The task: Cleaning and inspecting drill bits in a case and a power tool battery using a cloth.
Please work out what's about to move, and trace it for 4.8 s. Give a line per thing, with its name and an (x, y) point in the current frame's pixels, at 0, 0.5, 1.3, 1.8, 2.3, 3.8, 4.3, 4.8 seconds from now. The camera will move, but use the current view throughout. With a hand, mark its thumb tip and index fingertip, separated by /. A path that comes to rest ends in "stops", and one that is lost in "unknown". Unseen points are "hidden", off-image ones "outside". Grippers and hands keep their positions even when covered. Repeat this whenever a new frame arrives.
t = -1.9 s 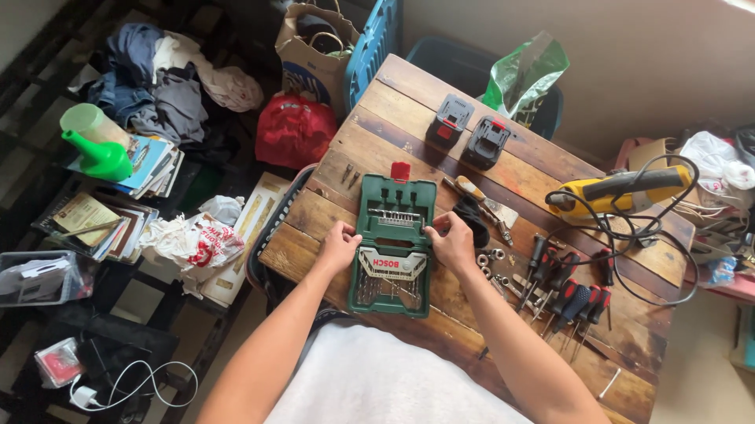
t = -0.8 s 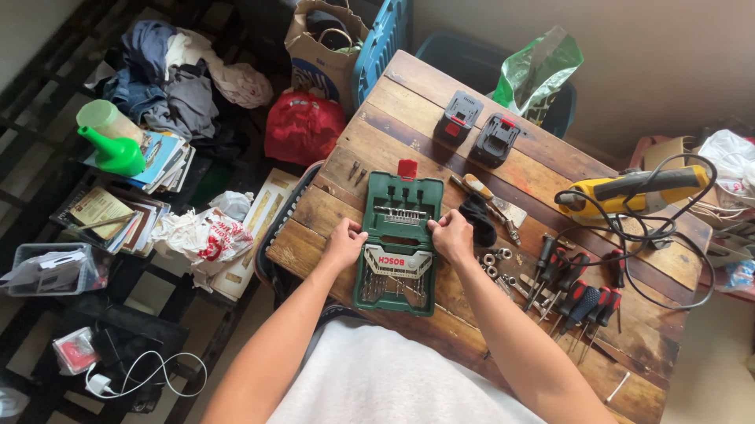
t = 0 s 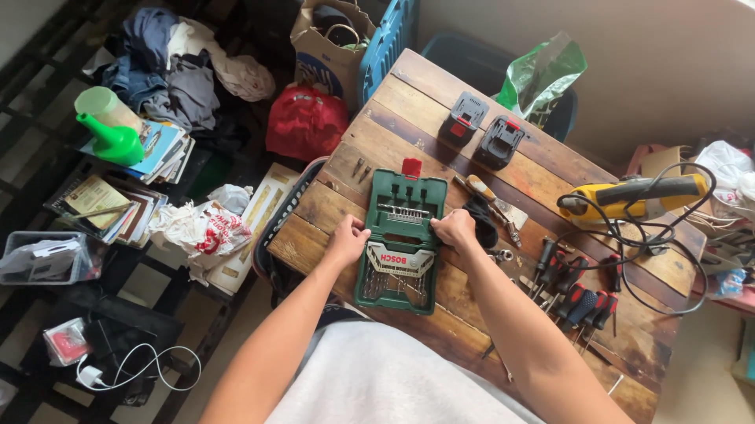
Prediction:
small metal driver bit: (357, 167) (357, 167) (357, 167) (359, 176) (361, 186) (384, 196) stops
left hand: (368, 231)/(360, 226) (368, 230)/(359, 225) (361, 206)/(355, 205) (357, 172)/(348, 165) (364, 185)/(360, 187) (388, 189)/(384, 171) stops
right hand: (431, 220)/(445, 226) (429, 215)/(444, 225) (428, 219)/(440, 232) (375, 229)/(382, 239) (376, 213)/(376, 215) (384, 195)/(388, 198) stops

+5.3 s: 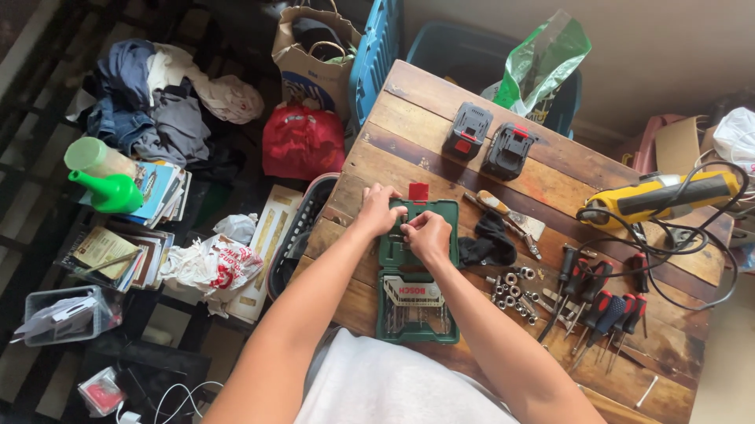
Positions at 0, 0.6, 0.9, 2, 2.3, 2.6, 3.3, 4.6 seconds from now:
small metal driver bit: hidden hidden hidden hidden hidden (370, 246) (410, 263) (438, 217)
left hand: (403, 212)/(397, 195) (406, 218)/(398, 195) (403, 218)/(397, 195) (371, 253)/(360, 240) (376, 256)/(368, 247) (372, 250)/(367, 247) (412, 268)/(405, 266) (407, 221)/(397, 192)
right hand: (404, 225)/(411, 228) (404, 226)/(411, 227) (404, 225)/(410, 227) (393, 276)/(394, 280) (399, 280)/(399, 283) (410, 286)/(410, 290) (414, 267)/(412, 260) (442, 217)/(446, 217)

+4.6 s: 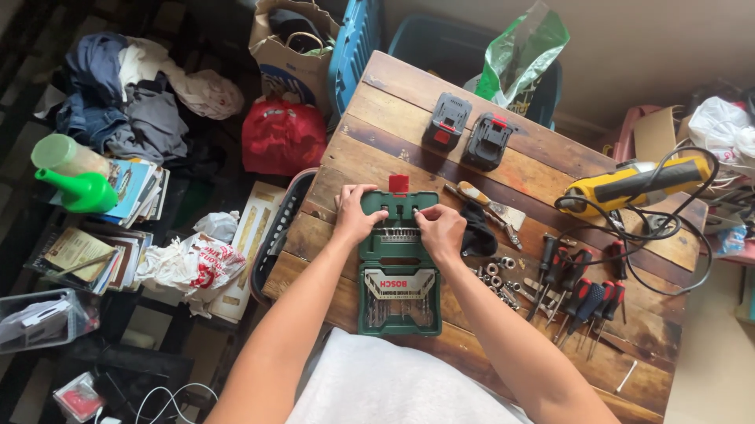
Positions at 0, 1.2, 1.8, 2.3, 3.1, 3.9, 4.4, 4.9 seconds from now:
left hand: (385, 216)/(374, 188) (387, 211)/(372, 190) (388, 220)/(373, 189) (391, 218)/(369, 188) (391, 220)/(368, 190) (375, 213)/(360, 194) (364, 295)/(356, 289) (362, 294)/(356, 294)
right hand: (418, 211)/(423, 212) (410, 212)/(421, 220) (411, 212)/(420, 221) (406, 208)/(416, 218) (404, 213)/(423, 217) (442, 240)/(442, 248) (444, 313)/(445, 313) (442, 309)/(441, 310)

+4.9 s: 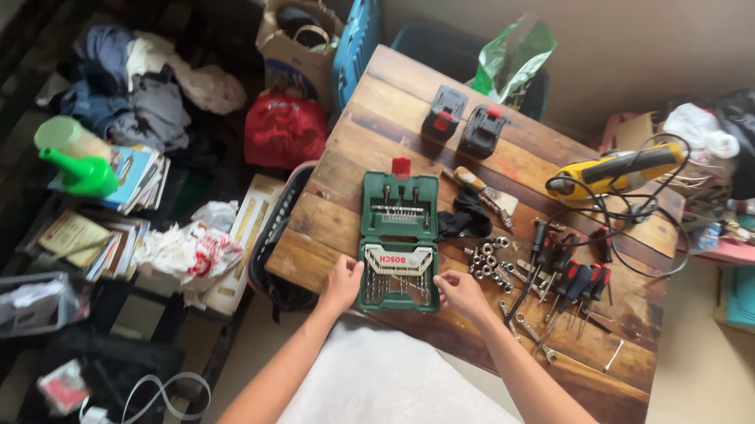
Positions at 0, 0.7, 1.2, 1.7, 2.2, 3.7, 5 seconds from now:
green Bosch drill bit case: (399, 241) (390, 239) (391, 225) (389, 223) (388, 222) (342, 228) (346, 231)
left hand: (361, 263)/(354, 265) (354, 255)/(362, 253) (353, 237)/(353, 226) (354, 222)/(348, 216) (355, 215)/(350, 212) (360, 251)/(347, 203) (328, 249)/(305, 233)
right hand: (436, 277)/(434, 280) (432, 284)/(427, 259) (422, 221)/(429, 216) (415, 210)/(429, 214) (413, 214)/(427, 221) (378, 251)/(389, 258) (371, 251)/(386, 250)

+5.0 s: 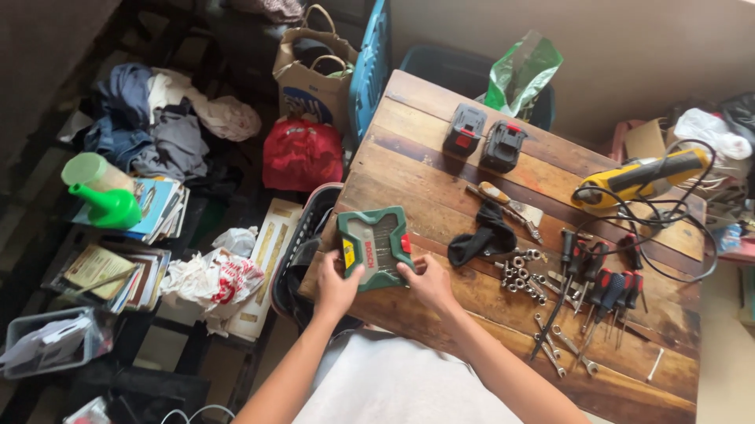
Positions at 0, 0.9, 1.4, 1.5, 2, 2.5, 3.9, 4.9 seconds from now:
green Bosch drill bit case: (374, 247) (392, 186) (401, 112) (400, 108) (405, 100) stops
black battery pack with red button: (465, 131) (465, 131) (465, 131) (465, 131) (465, 131) (465, 131) (409, 229) (421, 237)
black cloth: (483, 236) (483, 236) (483, 236) (483, 236) (483, 236) (483, 236) (454, 239) (455, 252)
left hand: (359, 266)/(334, 251) (369, 197)/(362, 190) (376, 119)/(372, 115) (371, 116)/(367, 111) (373, 116)/(370, 106) (475, 139)/(453, 103) (409, 235)/(392, 219) (387, 226)/(414, 226)
right hand: (400, 266)/(414, 264) (420, 224)/(422, 218) (416, 146)/(421, 135) (411, 140)/(418, 131) (416, 146)/(433, 121) (457, 207)/(453, 207) (460, 243)/(467, 233) (459, 249)/(459, 241)

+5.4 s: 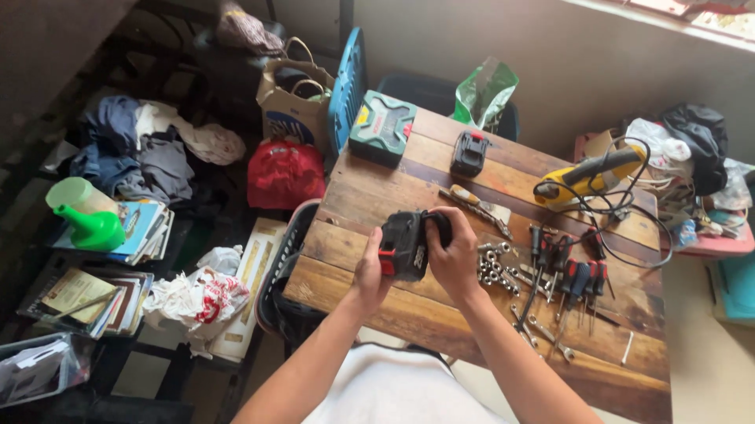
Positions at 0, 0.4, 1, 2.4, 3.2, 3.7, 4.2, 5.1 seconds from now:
black battery pack with red button: (403, 245) (410, 242) (401, 226) (393, 232) (412, 224) (409, 235) (400, 229) (398, 216)
black cloth: (439, 227) (448, 216) (416, 250) (458, 229) (407, 256) (463, 217) (426, 207) (425, 245)
left hand: (373, 230)/(400, 227) (385, 225)/(414, 225) (372, 210)/(402, 211) (372, 212)/(398, 221) (384, 207)/(408, 217) (381, 212)/(407, 219) (380, 208)/(410, 215) (370, 197)/(403, 199)
right hand: (430, 221)/(434, 212) (442, 208)/(449, 206) (404, 242)/(415, 238) (460, 208)/(459, 211) (401, 235)/(408, 233) (473, 191)/(468, 196) (422, 233)/(417, 212) (433, 227)/(426, 202)

